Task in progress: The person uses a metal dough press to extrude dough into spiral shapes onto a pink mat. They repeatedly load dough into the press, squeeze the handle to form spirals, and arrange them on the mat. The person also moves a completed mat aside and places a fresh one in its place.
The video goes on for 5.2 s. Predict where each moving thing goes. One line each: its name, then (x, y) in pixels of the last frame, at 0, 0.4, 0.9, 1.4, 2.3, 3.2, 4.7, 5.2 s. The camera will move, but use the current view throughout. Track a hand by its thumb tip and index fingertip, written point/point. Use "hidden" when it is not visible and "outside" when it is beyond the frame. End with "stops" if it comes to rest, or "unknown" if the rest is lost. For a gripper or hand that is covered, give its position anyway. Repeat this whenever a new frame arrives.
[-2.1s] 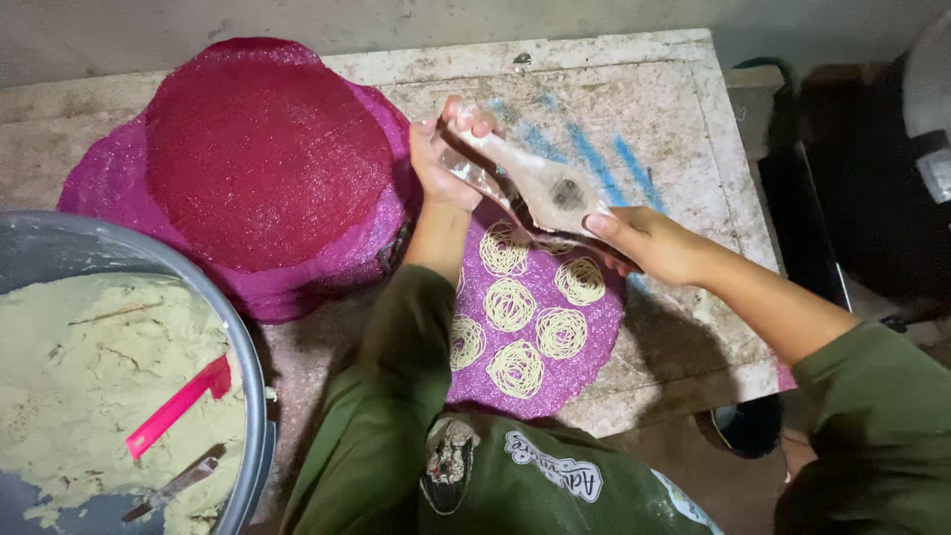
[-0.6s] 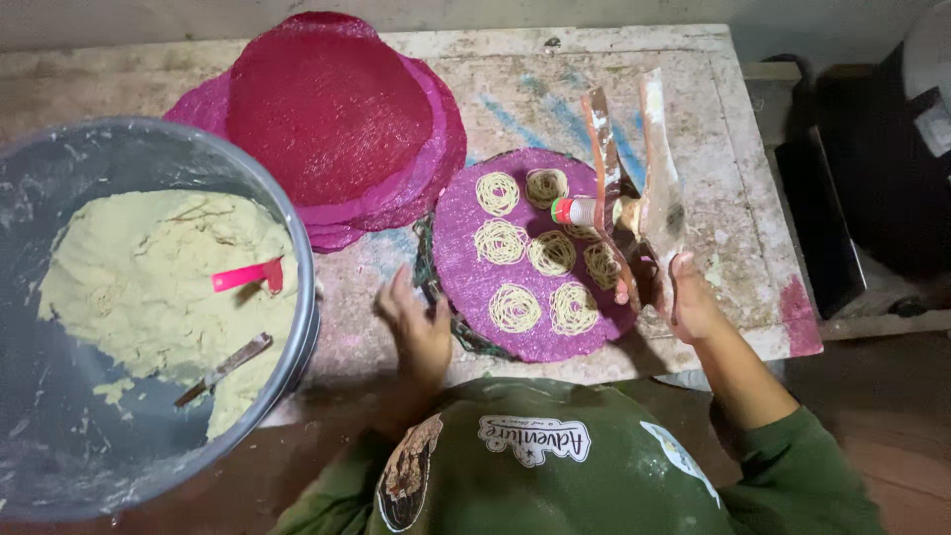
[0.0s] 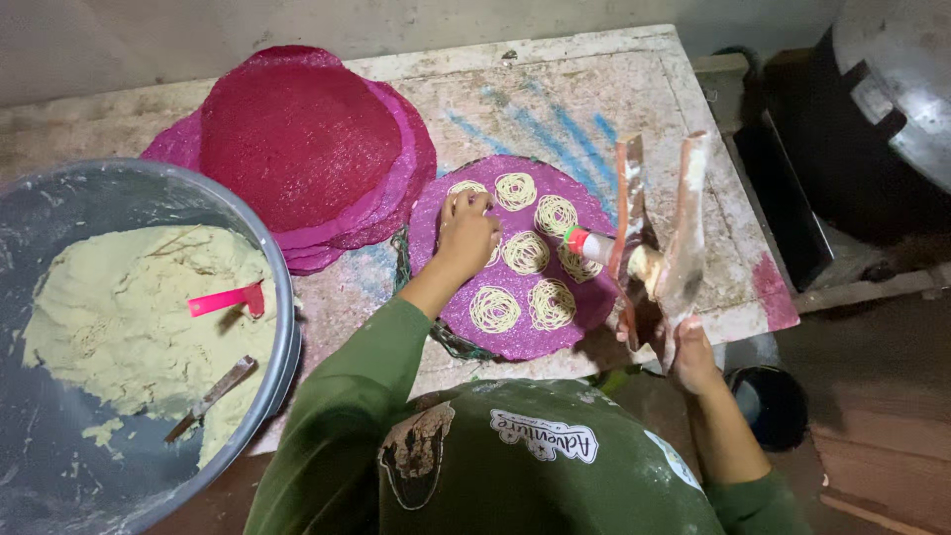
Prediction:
hand dough press: (654, 265) (659, 259) (645, 252) (597, 241) (436, 244) (453, 215) (417, 153) (432, 145)
left hand: (500, 236)/(496, 232) (488, 221)/(487, 213) (486, 229)/(505, 234) (465, 196)/(467, 162) (295, 210)/(329, 216) (392, 232)/(420, 235) (293, 117)/(323, 130) (358, 141)/(398, 165)
right hand: (700, 318)/(639, 297) (705, 311)/(635, 289) (690, 302)/(625, 288) (640, 281)/(588, 303) (473, 251)/(506, 276) (490, 227)/(499, 241) (454, 153)/(481, 174) (467, 155)/(487, 177)

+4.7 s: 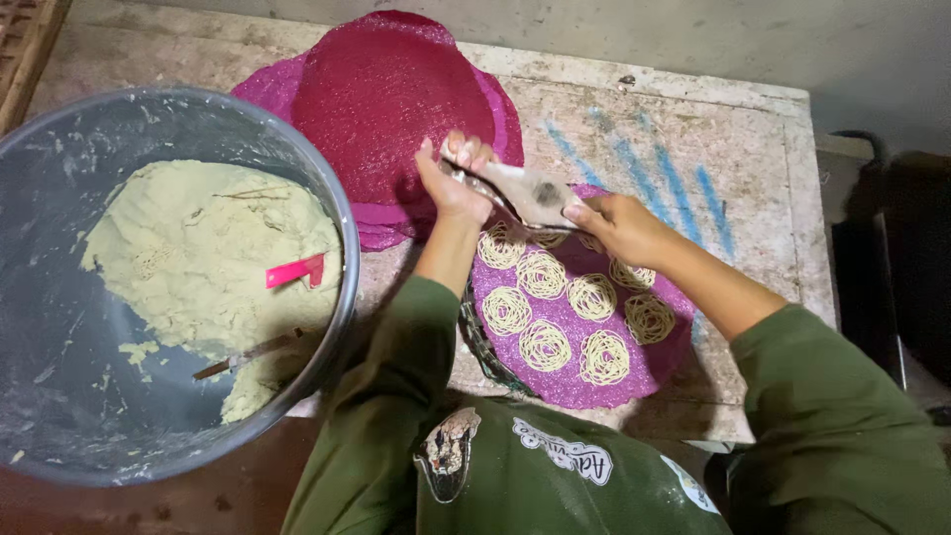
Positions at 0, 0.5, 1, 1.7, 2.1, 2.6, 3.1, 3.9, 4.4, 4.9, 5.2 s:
hand dough press: (535, 199) (549, 192) (675, 226) (866, 465) (864, 485) (621, 527) outside outside outside outside outside
red mesh mat: (389, 110) (389, 110) (389, 110) (519, 160) (586, 308) (566, 299) stops
metal knife: (248, 354) (248, 354) (248, 354) (248, 354) (248, 354) (248, 354) (248, 354) (248, 354) (264, 376) (283, 403) (241, 376)
left hand: (424, 130)/(451, 152) (475, 166)/(498, 191) (443, 189)/(442, 145) (602, 242)/(593, 234) (643, 431)/(655, 421) outside/(626, 462) outside (9, 436)/(8, 423) outside outside (11, 456)/outside
right hand: (572, 211)/(587, 233) (583, 214)/(592, 238) (711, 270)/(663, 275) (877, 526)/(814, 469) outside/(807, 478) outside/(667, 480) outside (192, 393)/(194, 349) (206, 364)/(203, 350) (235, 459)/(228, 447) (149, 434)/(189, 434)

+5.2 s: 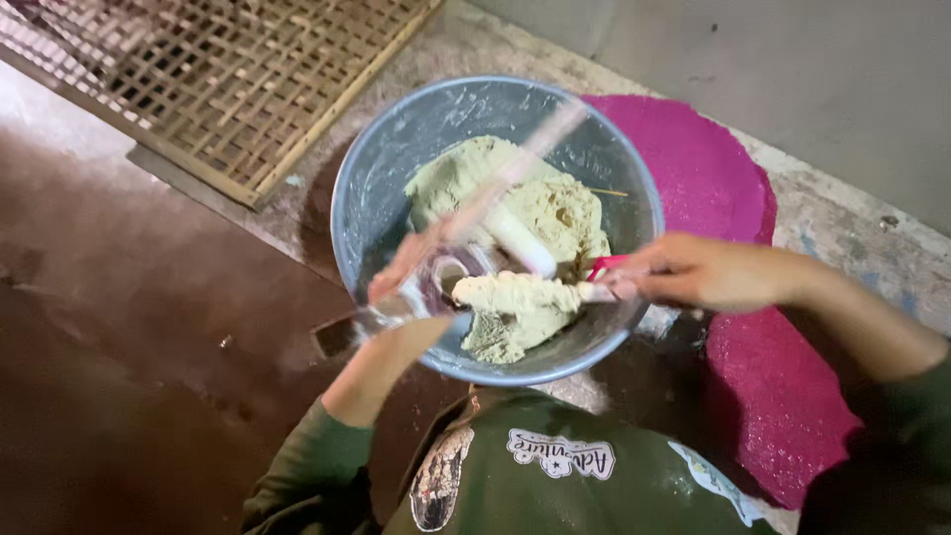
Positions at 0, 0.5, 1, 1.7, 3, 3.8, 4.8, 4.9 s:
hand dough press: (449, 265) (462, 267) (445, 259) (461, 255) (356, 204) (874, 509) outside outside
metal knife: (582, 293) (564, 269) (542, 243) (605, 252) (537, 259) (502, 308) stops
left hand: (466, 267)/(436, 215) (487, 283)/(479, 238) (468, 279)/(456, 223) (477, 280)/(473, 228) (386, 239)/(385, 218) (854, 531)/(869, 488) (930, 363)/outside (919, 343)/outside
right hand: (613, 291)/(609, 309) (541, 277)/(535, 256) (626, 266)/(602, 245) (535, 286)/(532, 267) (584, 284)/(561, 232) outside outside outside

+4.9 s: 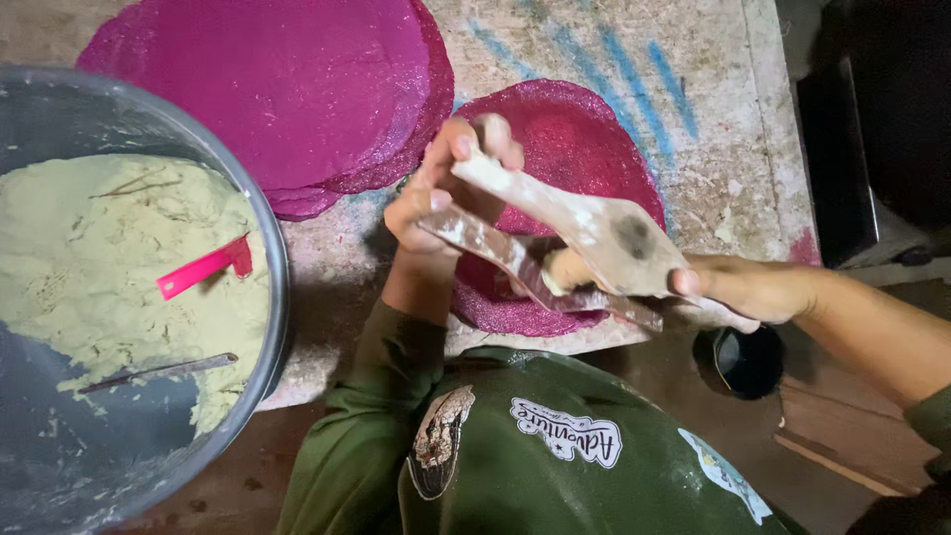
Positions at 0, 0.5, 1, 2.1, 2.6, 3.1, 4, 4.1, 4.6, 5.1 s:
hand dough press: (602, 253) (585, 230) (583, 226) (546, 242) (504, 171) (513, 157) (540, 130) (542, 135) (497, 99) (504, 92)
left hand: (440, 197)/(464, 170) (437, 157)/(451, 145) (434, 136)/(456, 134) (358, 196)/(419, 123) (355, 109)/(369, 111) (362, 94)/(379, 90) (424, 206)/(409, 181) (391, 150)/(412, 124) (341, 18)/(373, 33) (348, 5)/(380, 23)
right hand: (684, 276)/(664, 290) (639, 275)/(625, 310) (637, 263)/(639, 299) (611, 253)/(579, 282) (564, 188)/(573, 238) (565, 179)/(587, 221) (591, 155)/(578, 192) (596, 160)/(577, 205) (547, 111)/(548, 153) (551, 104)/(559, 147)

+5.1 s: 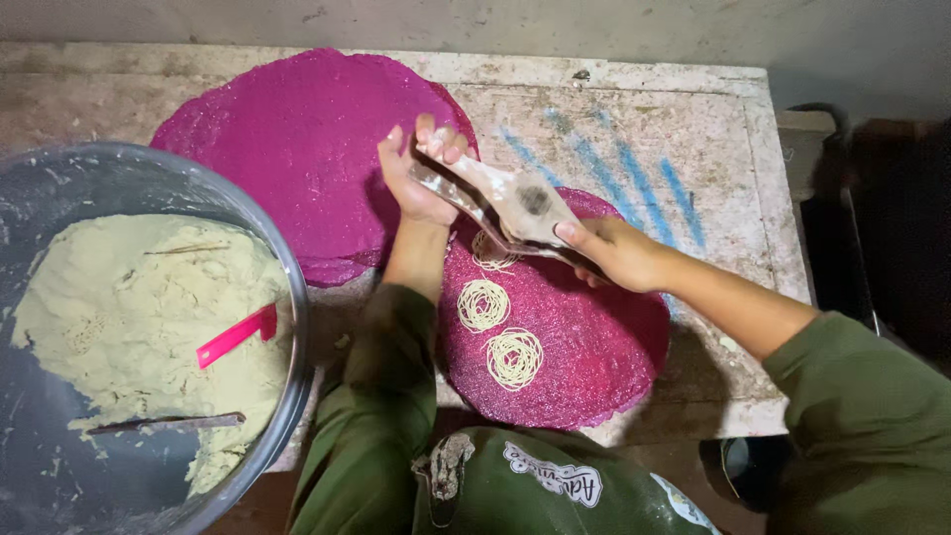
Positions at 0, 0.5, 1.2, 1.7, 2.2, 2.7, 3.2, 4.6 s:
hand dough press: (523, 210) (545, 187) (577, 218) (593, 185) (602, 173) (614, 164) (589, 256) (588, 255)
left hand: (396, 128)/(421, 145) (464, 139)/(495, 172) (459, 127)/(510, 120) (485, 108)/(507, 135) (492, 96)/(520, 114) (538, 154)/(543, 171) (469, 177)/(524, 170) (511, 230)/(529, 252)
right hand: (564, 226)/(570, 258) (588, 208)/(594, 237) (632, 223)/(619, 275) (633, 200)/(640, 239) (645, 192)/(651, 226) (652, 189)/(656, 219) (641, 258)/(642, 307) (633, 281)/(640, 302)

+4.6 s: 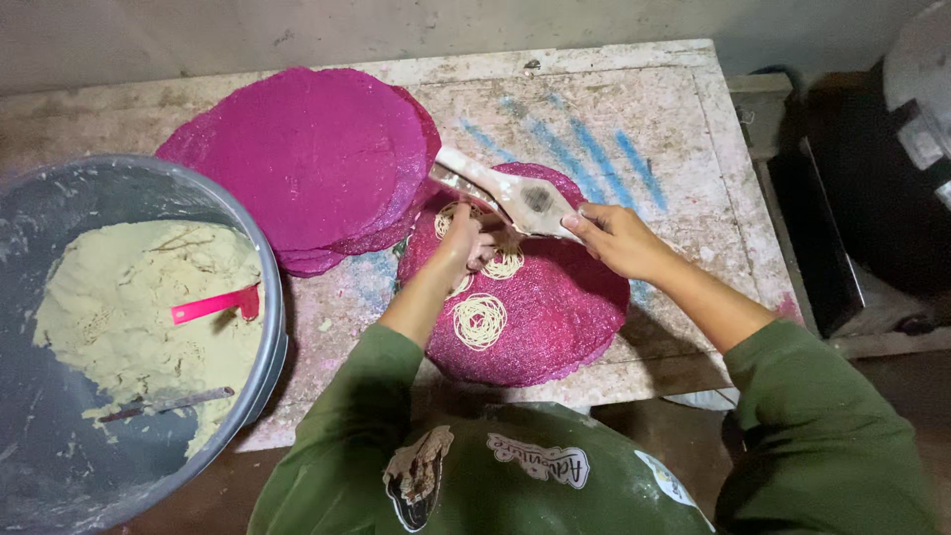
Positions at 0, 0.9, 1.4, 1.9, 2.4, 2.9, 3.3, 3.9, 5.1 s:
hand dough press: (526, 202) (384, 423) (119, 458) outside outside outside outside (2, 424) outside
metal knife: (166, 404) (166, 404) hidden hidden hidden hidden (251, 368) (108, 335) (69, 392)
left hand: (463, 195)/(489, 219) (439, 414)/(435, 413) (99, 529)/(116, 503) (56, 476)/(52, 452) outside outside outside (44, 414)/outside outside
right hand: (567, 220)/(581, 242) (470, 428)/(455, 336) (263, 344)/(251, 317) outside (60, 405)/(50, 384) (205, 322)/(196, 316) (254, 376)/(256, 370) (60, 340)/(127, 340) (75, 406)/(7, 401)

